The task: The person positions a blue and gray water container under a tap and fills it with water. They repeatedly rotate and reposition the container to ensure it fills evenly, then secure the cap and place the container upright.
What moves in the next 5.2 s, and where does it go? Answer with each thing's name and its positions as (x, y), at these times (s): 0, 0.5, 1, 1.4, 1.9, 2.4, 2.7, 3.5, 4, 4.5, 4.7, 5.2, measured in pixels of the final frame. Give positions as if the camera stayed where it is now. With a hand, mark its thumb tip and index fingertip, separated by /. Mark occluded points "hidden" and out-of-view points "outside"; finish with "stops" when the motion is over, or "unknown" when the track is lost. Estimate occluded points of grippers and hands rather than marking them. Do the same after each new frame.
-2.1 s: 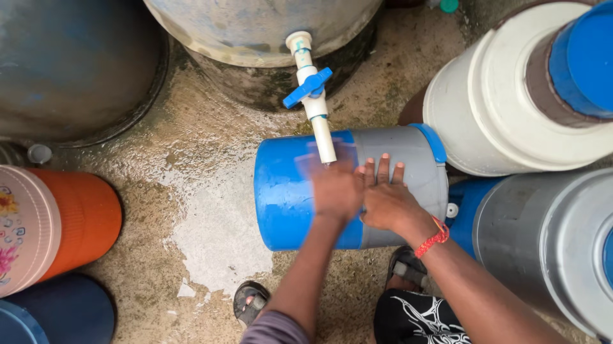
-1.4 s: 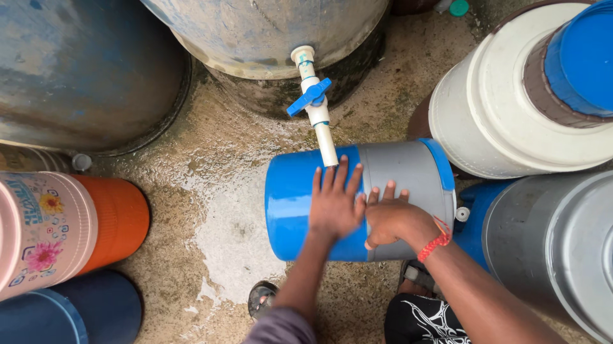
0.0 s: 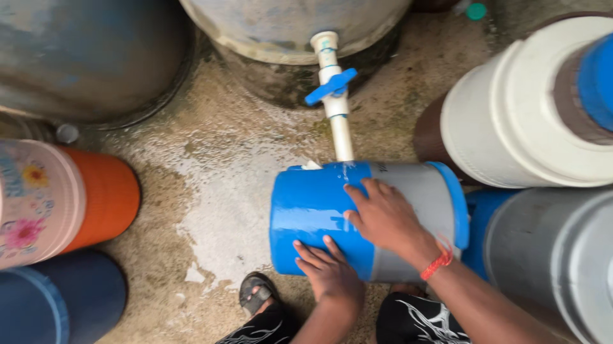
blue and gray water container with handwritten number: (368, 222) (376, 216) (378, 216) (373, 216) (371, 216) (368, 232) (368, 238) (311, 205) (301, 205) (302, 216) stops
left hand: (357, 278)/(324, 239) (365, 273)/(332, 232) (362, 276)/(337, 228) (361, 273)/(337, 235) (359, 277)/(334, 229) (301, 198)/(262, 193) (294, 209)/(272, 222) (234, 200)/(222, 220) (326, 248)/(292, 204) (341, 276)/(301, 225) (341, 273)/(296, 222) (344, 275)/(296, 220)
right hand: (345, 215)/(348, 185) (309, 160)/(326, 162) (362, 157)/(377, 148) (267, 198)/(263, 169) (403, 215)/(406, 192) (427, 179)/(446, 166) (427, 190)/(430, 214) (381, 191)/(387, 169) (331, 213)/(341, 177) (323, 224)/(327, 181) (348, 189)/(373, 157) (363, 188)/(389, 168)

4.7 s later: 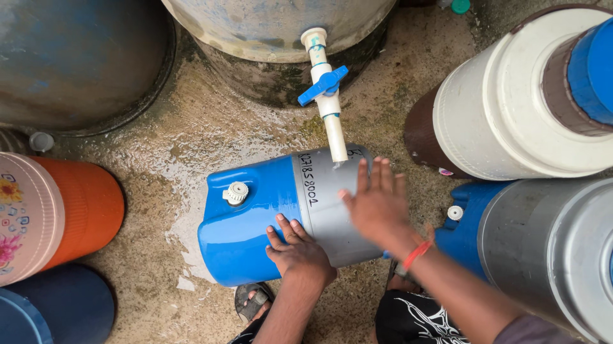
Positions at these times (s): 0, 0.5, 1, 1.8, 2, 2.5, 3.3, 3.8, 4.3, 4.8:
blue and gray water container with handwritten number: (293, 216) (295, 215) (296, 218) (293, 215) (295, 217) (297, 216) (295, 214) (294, 220) (279, 212) (284, 214)
left hand: (336, 273)/(289, 222) (339, 275)/(289, 221) (344, 289)/(292, 231) (338, 278)/(290, 224) (329, 279)/(297, 229) (326, 276)/(298, 233) (340, 272)/(297, 219) (332, 260)/(297, 231) (303, 242)/(271, 211) (303, 232)/(280, 194)
right hand: (340, 188)/(364, 155) (356, 186)/(380, 165) (365, 177)/(383, 191) (356, 193)/(354, 166) (313, 229)/(297, 202) (301, 232)/(295, 199) (362, 225)/(381, 186) (334, 242)/(339, 215) (327, 244)/(338, 223) (341, 246)/(342, 214)

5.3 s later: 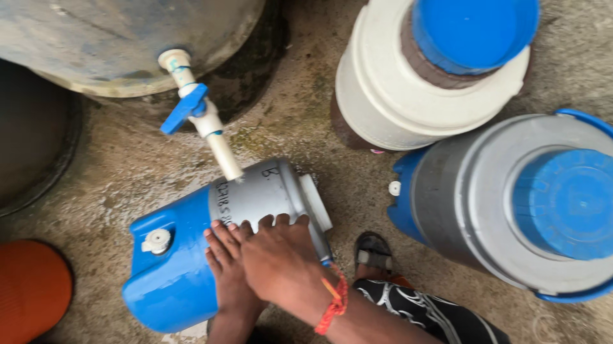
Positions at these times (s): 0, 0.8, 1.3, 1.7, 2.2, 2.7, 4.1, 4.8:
blue and gray water container with handwritten number: (226, 245) (228, 249) (233, 253) (230, 251) (233, 260) (232, 254) stops
left hand: (264, 261)/(236, 224) (281, 267)/(251, 236) (303, 285)/(268, 256) (300, 280)/(262, 250) (272, 238)/(251, 212) (232, 229)/(181, 245) (281, 239)/(253, 214) (263, 234)/(213, 230)
right hand: (258, 262)/(255, 238) (255, 246)/(255, 221) (278, 236)/(291, 197) (279, 227)/(286, 192) (282, 270)/(299, 215) (258, 272)/(275, 217) (259, 301)/(273, 271) (270, 267)/(277, 223)

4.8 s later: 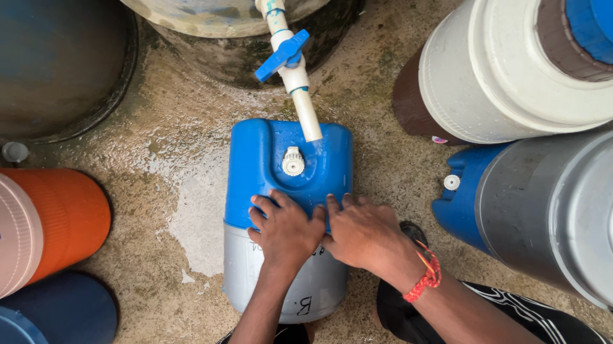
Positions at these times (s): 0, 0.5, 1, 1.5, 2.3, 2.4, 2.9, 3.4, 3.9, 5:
blue and gray water container with handwritten number: (288, 218) (304, 220) (309, 219) (302, 217) (301, 215) (305, 214) (299, 213) (303, 209) stops
left hand: (321, 205)/(268, 192) (332, 213)/(315, 215) (330, 219)/(325, 213) (302, 221)/(271, 194) (326, 229)/(271, 191) (330, 235)/(277, 192) (315, 226)/(271, 192) (317, 226)/(278, 191) (322, 226)/(291, 194) (321, 227)/(299, 199)
right hand: (326, 239)/(336, 197) (345, 231)/(341, 201) (342, 230)/(332, 196) (294, 226)/(299, 176) (335, 208)/(330, 180) (333, 203)/(344, 178) (327, 156)/(328, 133) (315, 164)/(328, 135) (321, 160)/(344, 134) (320, 166)/(328, 150)

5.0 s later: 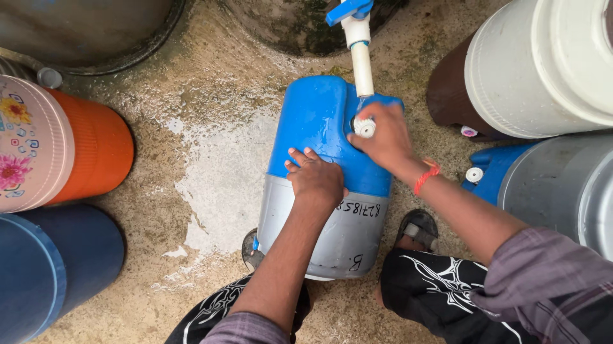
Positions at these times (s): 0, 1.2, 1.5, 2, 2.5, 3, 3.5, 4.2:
left hand: (343, 197)/(324, 167) (344, 196)/(325, 168) (342, 196)/(323, 168) (336, 193)/(318, 167) (334, 194)/(315, 165) (338, 195)/(309, 159) (300, 175)/(285, 151) (313, 182)/(305, 167)
right hand: (352, 137)/(363, 122) (356, 125)/(377, 123) (350, 132)/(380, 110) (350, 132)/(372, 116) (355, 137)/(367, 123) (379, 117)/(367, 110) (356, 117)/(345, 103) (368, 92)/(353, 93)

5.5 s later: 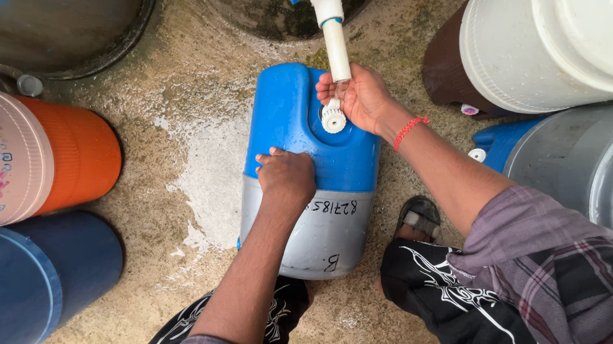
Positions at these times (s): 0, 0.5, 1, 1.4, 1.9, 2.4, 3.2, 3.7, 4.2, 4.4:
left hand: (298, 179)/(292, 163) (296, 180)/(291, 161) (296, 183)/(292, 163) (300, 178)/(293, 158) (331, 124)/(319, 88) (310, 125)/(289, 91) (314, 125)/(299, 96) (319, 125)/(304, 96) (317, 124)/(306, 96) (326, 115)/(311, 96)
right hand: (343, 61)/(324, 78) (342, 61)/(324, 77) (340, 60)/(322, 78) (341, 61)/(329, 75) (336, 111)/(326, 84) (331, 123)/(304, 103) (336, 103)/(361, 107) (337, 106)/(363, 106) (330, 114)/(358, 107) (332, 110)/(357, 112)

